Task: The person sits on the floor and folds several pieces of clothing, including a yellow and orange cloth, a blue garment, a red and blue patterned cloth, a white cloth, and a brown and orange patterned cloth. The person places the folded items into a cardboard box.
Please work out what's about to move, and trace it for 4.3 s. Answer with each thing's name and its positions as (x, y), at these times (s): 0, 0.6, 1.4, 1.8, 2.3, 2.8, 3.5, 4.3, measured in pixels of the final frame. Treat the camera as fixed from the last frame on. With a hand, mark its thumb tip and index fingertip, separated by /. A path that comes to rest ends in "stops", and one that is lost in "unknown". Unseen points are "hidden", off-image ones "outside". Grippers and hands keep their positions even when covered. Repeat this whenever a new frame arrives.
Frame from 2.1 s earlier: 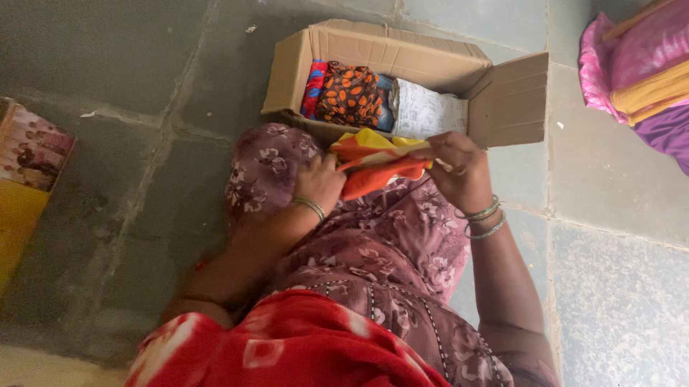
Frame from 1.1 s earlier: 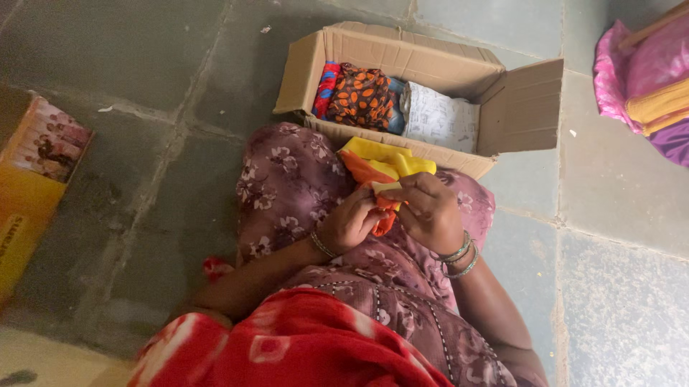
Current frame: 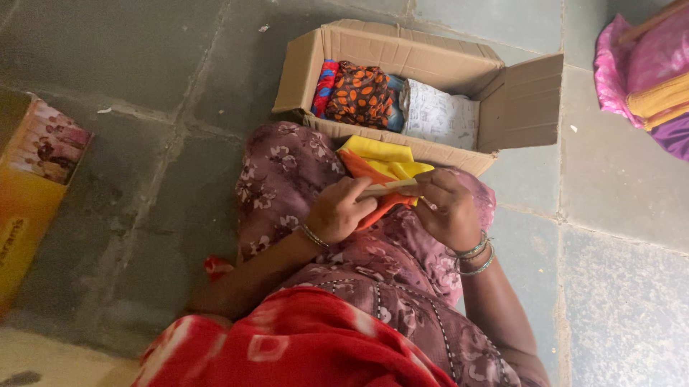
yellow and orange shirt: (383, 177) (394, 172) (382, 183) (385, 176) (371, 198) (367, 197) (321, 213) (320, 195)
left hand: (367, 209)/(366, 202) (316, 186)/(315, 177) (362, 245)/(346, 223) (349, 217)/(338, 203) (350, 253)/(360, 247) (341, 239)/(356, 229) (353, 129)/(358, 140) (358, 101)/(358, 115)
right hand: (419, 202)/(406, 186) (445, 192)/(446, 176) (417, 214)/(409, 199) (434, 190)/(437, 177) (396, 260)/(387, 245) (399, 211)/(397, 188) (341, 251)/(343, 212) (341, 254)/(338, 248)

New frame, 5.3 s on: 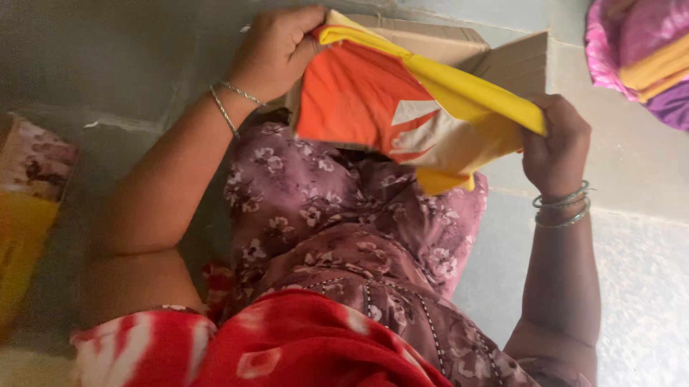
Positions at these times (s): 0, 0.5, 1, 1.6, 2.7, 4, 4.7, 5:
yellow and orange shirt: (415, 108) (426, 203) (420, 202) (422, 202) (421, 200) (428, 204) (411, 192) (417, 194)
left hand: (320, 32)/(330, 25) (336, 201)/(347, 201) (354, 213)/(355, 203) (354, 208)/(354, 202) (344, 210)/(346, 207) (438, 166)/(446, 168) (423, 272)/(451, 253) (367, 159)/(355, 149)
right hand: (527, 119)/(524, 113) (481, 275)/(477, 254) (471, 223)/(477, 218) (477, 200)/(485, 194) (478, 232)/(472, 225) (440, 239)/(439, 229) (489, 209)/(485, 205) (499, 216)/(522, 203)

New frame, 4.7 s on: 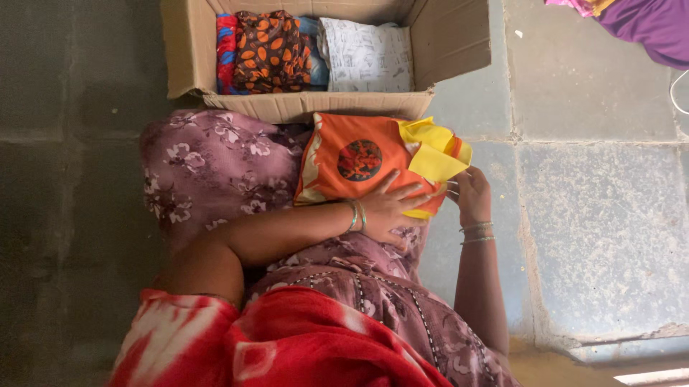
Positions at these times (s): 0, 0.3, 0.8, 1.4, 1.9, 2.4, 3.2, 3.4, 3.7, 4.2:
yellow and orange shirt: (379, 163) (386, 165) (379, 167) (377, 171) (370, 178) (394, 188) (420, 178) (421, 175) (430, 162) (405, 55)
left hand: (401, 247)/(427, 223) (327, 134)/(312, 124) (334, 151)/(318, 162) (310, 160)/(314, 157) (302, 165)/(322, 151) (384, 186)/(401, 152) (240, 159)/(211, 127) stops
right hand: (461, 170)/(456, 167) (472, 180)/(494, 163) (383, 199)/(403, 163) (345, 203)/(371, 151) (341, 236)/(350, 172) (421, 188)/(428, 155) (354, 188)/(384, 153) (363, 186)/(374, 153) (408, 194)/(398, 151) (430, 57)/(413, 27)

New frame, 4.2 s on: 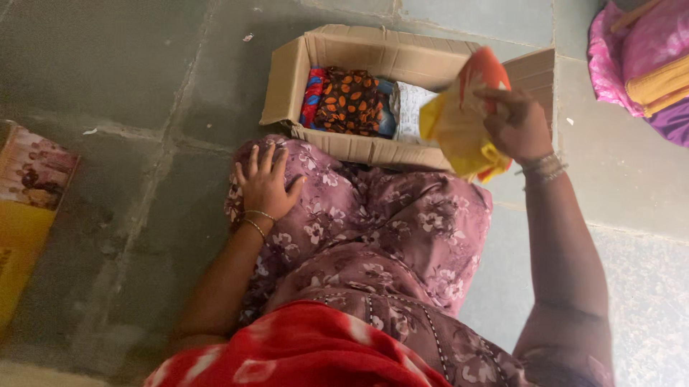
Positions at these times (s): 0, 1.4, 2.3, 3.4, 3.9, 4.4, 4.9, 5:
yellow and orange shirt: (469, 116) (371, 87) stops
cardboard box: (392, 97) (398, 100) (402, 97) (388, 101) (383, 106) (380, 104) (381, 113) (380, 114)
left hand: (302, 179)/(285, 149) (311, 132)/(299, 102) (269, 90)/(267, 97) (306, 107)/(275, 69) (307, 80)/(281, 59) (301, 67)/(300, 42) (288, 49)/(290, 51) (294, 60)/(287, 59)
right hand: (491, 121)/(480, 95) (370, 159)/(384, 143) (376, 150)/(397, 120) (540, 114)/(607, 128) (425, 127)/(443, 106) (414, 127)/(437, 103) (468, 114)/(487, 104) (481, 117)/(499, 108)

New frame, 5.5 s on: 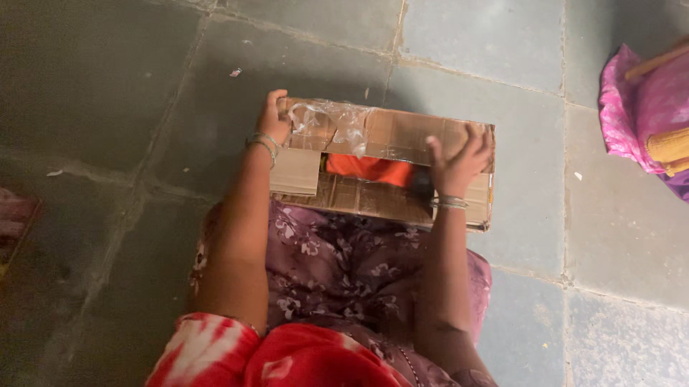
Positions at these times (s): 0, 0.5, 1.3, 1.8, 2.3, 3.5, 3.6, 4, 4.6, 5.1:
left hand: (286, 118)/(283, 93) (297, 126)/(305, 97) (333, 123)/(325, 123) (312, 103)/(319, 114) (320, 136)/(308, 117) (295, 110)/(288, 88) (310, 113)/(298, 83) (355, 174)/(346, 118) (357, 173)/(354, 126) (368, 212)/(377, 138)
right hand: (429, 135)/(473, 121) (405, 163)/(401, 131) (394, 169)/(401, 129) (394, 170)/(397, 134) (394, 166)/(395, 134) (396, 168)/(394, 135) (395, 167)/(394, 135) (392, 168)/(394, 133) (375, 195)/(386, 185) (380, 166)/(403, 169)

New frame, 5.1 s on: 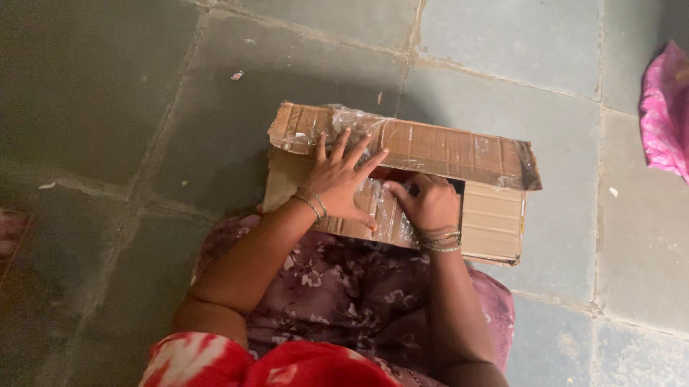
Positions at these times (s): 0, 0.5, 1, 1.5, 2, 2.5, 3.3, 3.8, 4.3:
left hand: (371, 232)/(385, 151) (370, 225)/(386, 183) (376, 204)/(370, 187) (380, 194)/(368, 186) (380, 194)/(368, 187) (380, 194)/(368, 187) (378, 191)/(366, 185) (385, 182)/(375, 138) (375, 187)/(372, 143)
right hand: (386, 184)/(412, 187) (412, 175)/(426, 186) (425, 169)/(434, 173) (419, 168)/(426, 172) (425, 167)/(434, 162) (437, 175)/(439, 158) (394, 211)/(406, 201) (396, 190)/(443, 157) (486, 180)/(544, 163)

